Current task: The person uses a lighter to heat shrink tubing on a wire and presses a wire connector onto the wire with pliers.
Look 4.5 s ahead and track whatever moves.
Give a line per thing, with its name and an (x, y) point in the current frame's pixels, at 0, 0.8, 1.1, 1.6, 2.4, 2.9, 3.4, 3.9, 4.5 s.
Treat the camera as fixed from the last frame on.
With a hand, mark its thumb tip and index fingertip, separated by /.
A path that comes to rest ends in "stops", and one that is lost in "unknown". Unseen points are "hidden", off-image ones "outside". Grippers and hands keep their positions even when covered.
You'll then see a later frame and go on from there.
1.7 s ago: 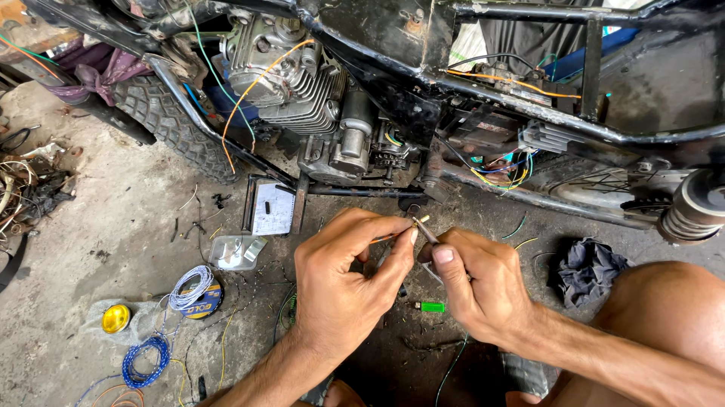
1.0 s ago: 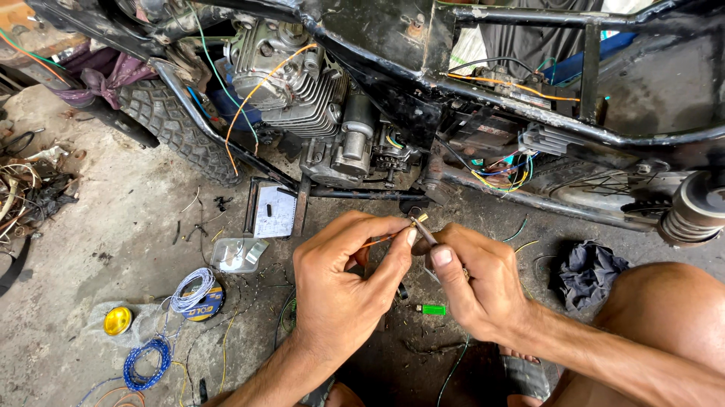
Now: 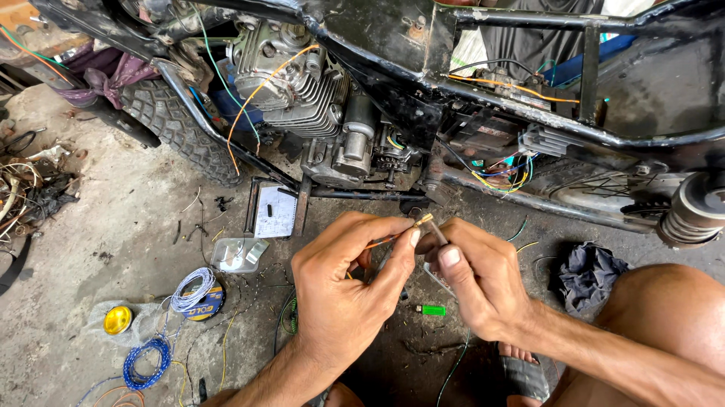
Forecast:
orange wire with brass connector: (401, 233) (412, 228) (407, 223) (413, 225) stops
right hand: (448, 255)/(426, 256) (444, 258)/(443, 270) (443, 259)/(428, 263) (447, 258)/(442, 269) (453, 249)/(451, 279) (458, 249)/(448, 287) (455, 252)/(453, 281) (456, 253)/(447, 276) (457, 253)/(455, 271)

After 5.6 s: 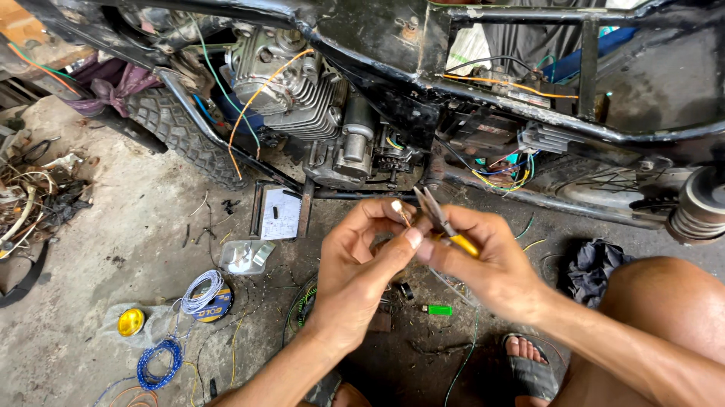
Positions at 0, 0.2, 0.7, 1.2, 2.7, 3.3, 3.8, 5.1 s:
yellow-handled needle-nose pliers: (449, 230) (459, 225) (451, 231) (426, 246) (433, 237) (428, 236) (431, 242) (432, 242)
orange wire with brass connector: (407, 220) (412, 228) (416, 223) (411, 202) (425, 189) (426, 189) (428, 193) (426, 197)
left hand: (418, 237)/(413, 220) (386, 224)/(396, 230) (390, 234)/(397, 246) (380, 220)/(389, 213) (393, 227)/(400, 235) (394, 227)/(400, 234) (400, 229)/(408, 238) (400, 233)/(406, 235)
right hand: (417, 251)/(409, 237) (430, 236)/(433, 240) (435, 228)/(422, 219) (425, 260)/(421, 270) (429, 246)/(412, 236) (436, 245)/(416, 257) (449, 239)/(441, 275) (446, 238)/(459, 275)

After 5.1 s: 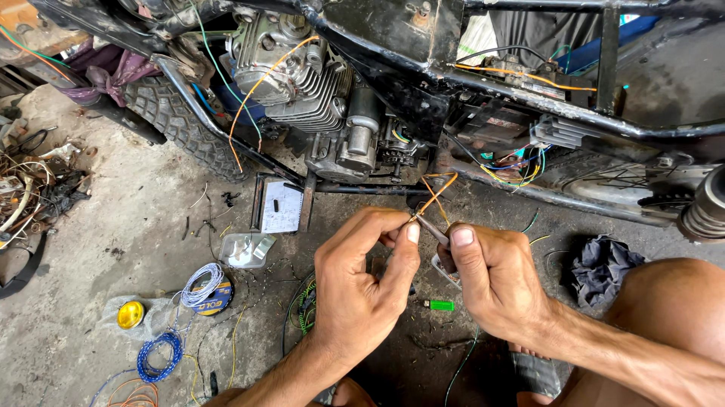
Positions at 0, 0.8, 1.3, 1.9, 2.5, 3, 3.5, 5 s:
orange wire with brass connector: (439, 192) (427, 181) (439, 183) (436, 186) (438, 194) (427, 189) (448, 199) (442, 196)
left hand: (412, 229)/(418, 232) (396, 219)/(409, 225) (403, 221)/(418, 227) (402, 224)/(417, 232) (408, 231)/(413, 243) stops
right hand: (458, 235)/(470, 273) (444, 243)/(423, 235) (450, 241)/(436, 242) (452, 242)/(444, 248) (460, 229)/(471, 260) (447, 231)/(468, 256) (453, 236)/(428, 231) (455, 237)/(453, 263)

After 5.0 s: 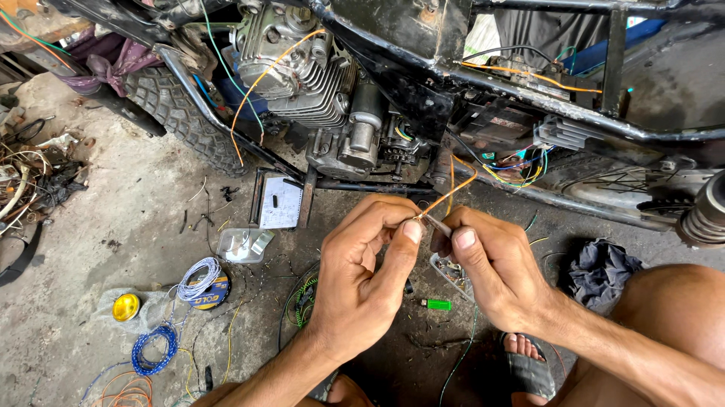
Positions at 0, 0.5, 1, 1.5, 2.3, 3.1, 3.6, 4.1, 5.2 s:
orange wire with brass connector: (450, 193) (443, 194) (439, 192) (443, 193) (442, 194) (428, 199) (433, 193) (426, 193) (436, 196)
left hand: (413, 225)/(424, 238) (414, 227)/(418, 242) (406, 227)/(416, 234) (410, 226)/(420, 240) (413, 227)/(426, 232) (408, 229)/(416, 239) (408, 228)/(413, 227) (406, 231)/(409, 228) (409, 226)/(422, 235)
right hand: (460, 235)/(456, 261) (458, 238)/(463, 266) (455, 234)/(442, 264) (458, 238)/(459, 267) (456, 237)/(457, 270) (455, 229)/(470, 269) (459, 230)/(461, 283) (455, 232)/(460, 279) (458, 231)/(453, 271)

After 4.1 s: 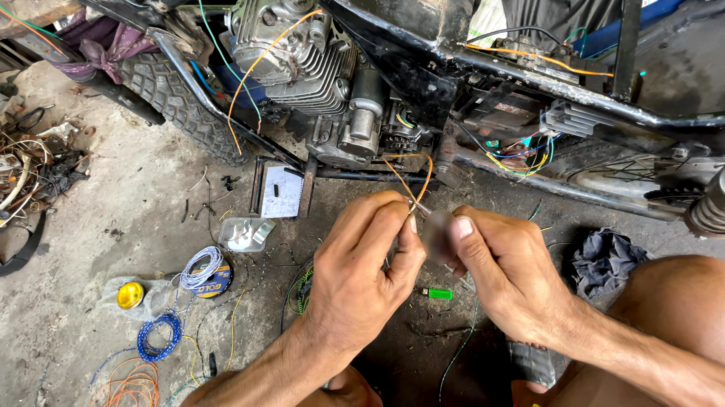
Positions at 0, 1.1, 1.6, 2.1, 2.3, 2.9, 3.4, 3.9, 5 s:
yellow-handled needle-nose pliers: (439, 220) (444, 222) (447, 220) (455, 226) (453, 227) (455, 216) (453, 220) (448, 221) (443, 219)
orange wire with brass connector: (427, 181) (437, 183) (440, 182) (485, 206) (478, 208) (454, 193) (474, 199) (464, 196) (434, 182)
left hand: (405, 220)/(409, 217) (409, 215)/(423, 225) (417, 214)/(431, 224) (433, 232)/(444, 253) (432, 230)/(441, 252) (421, 219)/(430, 243) (423, 222)/(439, 238) (424, 223)/(431, 243) (409, 214)/(413, 220)
right hand: (457, 222)/(461, 270) (460, 221)/(454, 261) (461, 221)/(469, 259) (475, 228)/(450, 245) (472, 229)/(446, 245) (477, 223)/(439, 236) (471, 225)/(449, 244) (465, 226)/(445, 246) (460, 219)/(463, 262)

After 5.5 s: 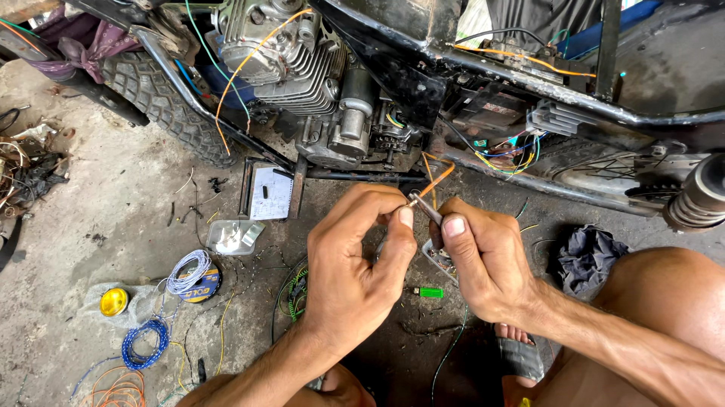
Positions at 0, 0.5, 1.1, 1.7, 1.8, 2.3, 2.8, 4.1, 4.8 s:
yellow-handled needle-nose pliers: (436, 217) (433, 222) (437, 220) (431, 212) (432, 214) (429, 215) (432, 218) (438, 215) (462, 229)
orange wire with brass connector: (435, 182) (424, 182) (434, 187) (429, 185) (430, 185) (431, 185) (434, 188) (459, 195) (400, 184)
left hand: (403, 212)/(409, 228) (403, 214)/(406, 219) (410, 218)/(414, 225) (406, 217)/(416, 218) (409, 218)/(418, 216) (411, 217)/(417, 221) (416, 221)/(422, 225) (415, 218)/(431, 235) (377, 212)/(377, 206)
right hand: (450, 222)/(454, 251) (451, 218)/(446, 264) (452, 219)/(463, 255) (441, 222)/(416, 233) (444, 219)/(425, 235) (447, 218)/(440, 259) (452, 207)/(450, 255) (457, 208)/(431, 232) (424, 232)/(443, 223)

